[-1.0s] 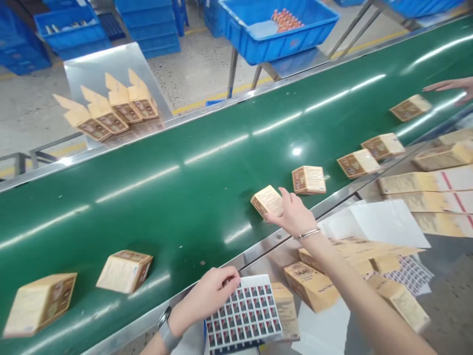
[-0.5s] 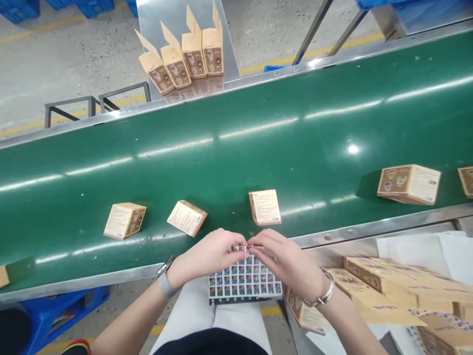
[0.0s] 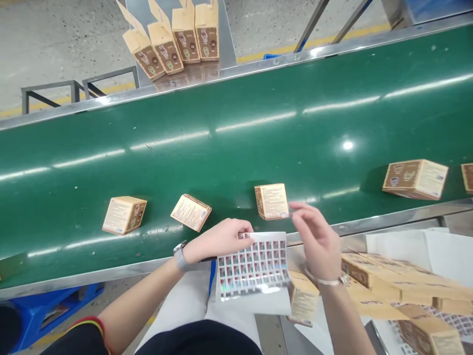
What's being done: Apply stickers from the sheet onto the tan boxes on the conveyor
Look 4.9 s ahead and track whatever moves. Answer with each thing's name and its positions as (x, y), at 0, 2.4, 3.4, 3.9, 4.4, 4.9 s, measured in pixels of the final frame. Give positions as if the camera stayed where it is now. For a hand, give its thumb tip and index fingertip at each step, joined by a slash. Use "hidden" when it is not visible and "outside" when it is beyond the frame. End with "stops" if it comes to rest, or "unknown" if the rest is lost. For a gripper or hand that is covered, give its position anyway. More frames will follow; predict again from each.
sticker sheet: (253, 268) outside outside hidden hidden (28, 352)
tan box: (415, 179) (415, 179) (71, 256) outside stops
tan box: (468, 177) hidden (115, 236) outside stops

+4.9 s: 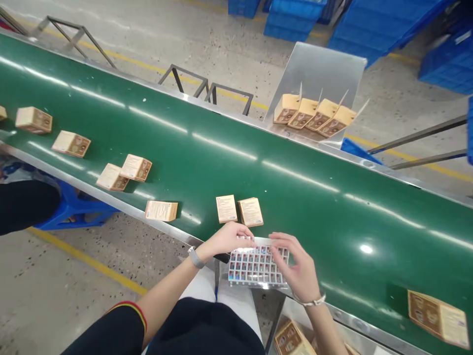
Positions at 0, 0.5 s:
sticker sheet: (258, 264) (266, 252)
tan box: (251, 212) (260, 214)
left hand: (256, 244)/(251, 244) (262, 247)/(261, 250)
right hand: (273, 244)/(271, 248) (271, 213)/(270, 216)

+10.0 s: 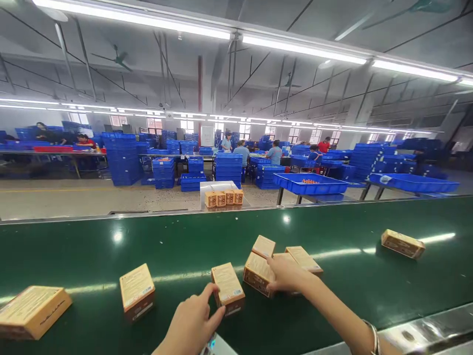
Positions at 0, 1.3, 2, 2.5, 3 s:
sticker sheet: (217, 347) (229, 342) outside outside (182, 346)
tan box: (137, 291) (137, 291) (137, 291) (181, 290) (187, 284)
tan box: (228, 287) (241, 276) (205, 298) (205, 298) (214, 294)
tan box: (259, 273) (230, 294) (230, 294) (230, 294) (239, 290)
tan box: (263, 248) (263, 248) (263, 248) (262, 262) (260, 283)
tan box: (285, 264) hidden (273, 282) (276, 281) (279, 280)
tan box: (305, 262) hidden (278, 265) (285, 267) (294, 269)
left hand: (215, 312)/(217, 301) (237, 304)/(239, 279) (177, 339)/(178, 339) (175, 334)/(166, 286) (180, 298)/(175, 274)

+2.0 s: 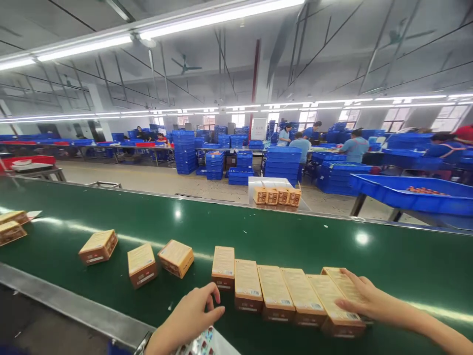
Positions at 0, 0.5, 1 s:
sticker sheet: (207, 344) (209, 331) (224, 316)
tan box: (275, 292) (275, 292) (288, 294)
tan box: (303, 296) (307, 296) (313, 297)
tan box: (334, 305) (339, 305) (344, 305)
tan box: (346, 287) (359, 294) (375, 302)
left hand: (220, 308)/(221, 308) (219, 303)/(213, 261) (225, 275)/(221, 254)

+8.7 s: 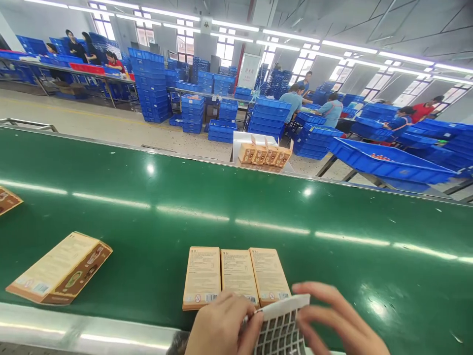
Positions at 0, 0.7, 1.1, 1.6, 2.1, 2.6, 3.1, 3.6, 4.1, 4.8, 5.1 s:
sticker sheet: (281, 327) (317, 347) (321, 352) outside outside outside outside outside outside outside outside
tan box: (202, 277) (202, 277) (202, 277) (202, 277) (202, 277) (289, 283) (310, 286) (337, 290) (367, 295) (371, 293) (381, 294)
tan box: (239, 276) (261, 279) (271, 280) (297, 283) (297, 283) (336, 287) (363, 290) (427, 301) stops
tan box: (270, 274) (296, 277) (307, 278) (395, 278) stops
left hand: (256, 314)/(254, 326) (303, 347)/(286, 334) outside/(297, 334) outside (304, 326)/(302, 352) outside outside outside outside outside outside

